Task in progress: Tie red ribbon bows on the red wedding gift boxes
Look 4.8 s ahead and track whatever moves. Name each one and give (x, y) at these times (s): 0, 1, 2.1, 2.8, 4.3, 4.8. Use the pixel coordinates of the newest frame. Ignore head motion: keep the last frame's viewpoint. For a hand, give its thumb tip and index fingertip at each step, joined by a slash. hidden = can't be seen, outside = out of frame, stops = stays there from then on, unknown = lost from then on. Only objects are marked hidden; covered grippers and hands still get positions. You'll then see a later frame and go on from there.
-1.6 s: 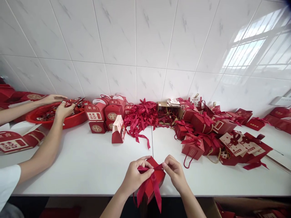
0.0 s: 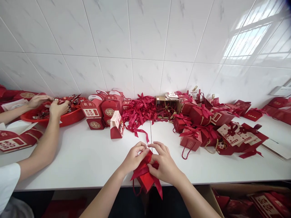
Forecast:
red gift box with ribbon bow and red cord handles: (146, 174) (146, 173) (159, 170) (226, 161) stops
long red ribbon: (143, 131) (143, 131) (143, 131) (143, 131) (144, 183) (161, 186)
left hand: (149, 148)/(145, 158) (142, 172)/(139, 180) (145, 177)/(147, 168) (145, 174)/(146, 170) (144, 176)/(151, 166) (143, 174)/(150, 164)
right hand: (151, 165)/(151, 169) (149, 166)/(147, 166) (159, 192)/(177, 166) (206, 167)/(235, 170) (170, 198)/(168, 211) unknown

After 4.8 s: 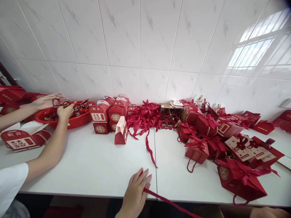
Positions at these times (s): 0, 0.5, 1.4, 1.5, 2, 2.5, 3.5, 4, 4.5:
cream and red illustrated gift box: (121, 131) (121, 131) (121, 131) (121, 131) (121, 131) (121, 131) (121, 131) (121, 131) (135, 142)
long red ribbon: (166, 200) (167, 169) (133, 173) (136, 174) (134, 147) (139, 140) (143, 138) stops
short red ribbon: (149, 149) (149, 149) (149, 149) (149, 149) (163, 168) (170, 210) outside outside (183, 200)
left hand: (147, 184)/(154, 173) (123, 158)/(131, 159) (142, 174)/(142, 163) (144, 173)/(142, 160) (154, 145)/(153, 142) (144, 145)/(143, 138) outside (123, 136)/(111, 128) (130, 136)/(117, 125)

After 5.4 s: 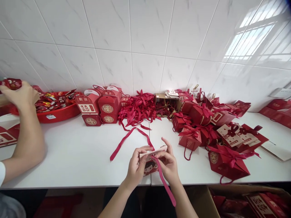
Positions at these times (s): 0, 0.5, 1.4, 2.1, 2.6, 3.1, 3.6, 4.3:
cream and red illustrated gift box: (151, 160) (153, 165) (157, 190) (158, 189) (156, 173) (151, 170) (148, 170) (147, 169)
short red ribbon: (163, 178) (172, 168) (164, 161) (169, 164) (173, 176) (166, 177) (162, 176) (159, 174)
left hand: (146, 155)/(147, 155) (147, 159)/(148, 159) (159, 163)/(160, 159) (158, 171)/(161, 168) (158, 198)/(159, 170) (148, 177)/(153, 174) (145, 177)/(147, 177) (146, 173)/(143, 166)
right hand: (156, 158)/(155, 159) (157, 158)/(162, 151) (164, 176)/(168, 169) (164, 179)/(168, 172) (163, 177)/(173, 176) (160, 178)/(157, 173) (157, 179)/(156, 178) (154, 177)/(152, 176)

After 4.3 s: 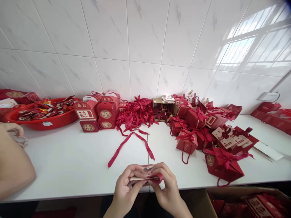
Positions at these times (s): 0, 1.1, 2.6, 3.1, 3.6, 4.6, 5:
cream and red illustrated gift box: (145, 174) (204, 94) (194, 104) stops
red gift box with gold rope handles: (10, 147) (10, 147) (10, 147) (99, 129) (134, 168) (138, 172) (133, 170)
long red ribbon: (132, 133) (132, 133) (149, 162) hidden hidden (165, 192) (164, 199)
short red ribbon: (157, 177) (211, 93) hidden hidden hidden hidden hidden
left hand: (145, 178)/(141, 170) (117, 163)/(114, 153) (102, 167)/(102, 169) (109, 132)/(91, 125) (132, 192)/(136, 155) (142, 157)/(142, 151) (141, 176)/(139, 155)
right hand: (153, 181)/(150, 180) (202, 102)/(214, 97) (195, 151)/(191, 148) unknown

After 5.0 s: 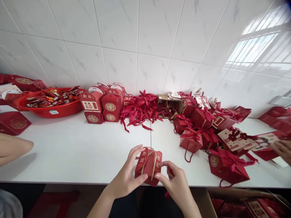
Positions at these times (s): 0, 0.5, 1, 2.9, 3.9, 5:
long red ribbon: (167, 194) (170, 182) (173, 180) (180, 176) (144, 158) (137, 162)
left hand: (145, 170)/(144, 149) (136, 168)/(139, 156) (130, 162)/(137, 158) (139, 152)/(140, 152) (137, 160)/(137, 153) (138, 150)/(138, 159)
right hand: (155, 172)/(159, 168) (162, 192)/(157, 178) (173, 159)/(168, 153) (235, 204)/(220, 206) (147, 157)/(147, 164) (148, 158)/(150, 165)

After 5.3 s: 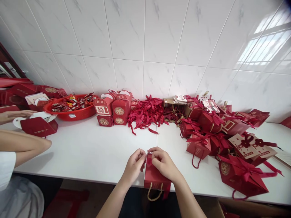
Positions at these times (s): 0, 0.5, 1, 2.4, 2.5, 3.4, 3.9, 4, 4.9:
long red ribbon: (144, 165) (140, 161) (157, 162) (156, 161) (155, 159) (159, 158) (161, 160) stops
left hand: (147, 154)/(145, 160) (120, 162)/(119, 167) (152, 158)/(148, 158) (142, 169)/(142, 163) (139, 164)/(140, 159) (138, 140)/(137, 136) (152, 128)/(154, 127) (152, 126)/(154, 128) (152, 129)/(156, 129)
right hand: (154, 159)/(154, 166) (170, 155)/(168, 151) (167, 164)/(167, 169) (171, 164)/(167, 169) (173, 161)/(169, 165) (186, 144)/(183, 141) (180, 132)/(176, 134) (179, 133)/(176, 134) (183, 129)/(179, 133)

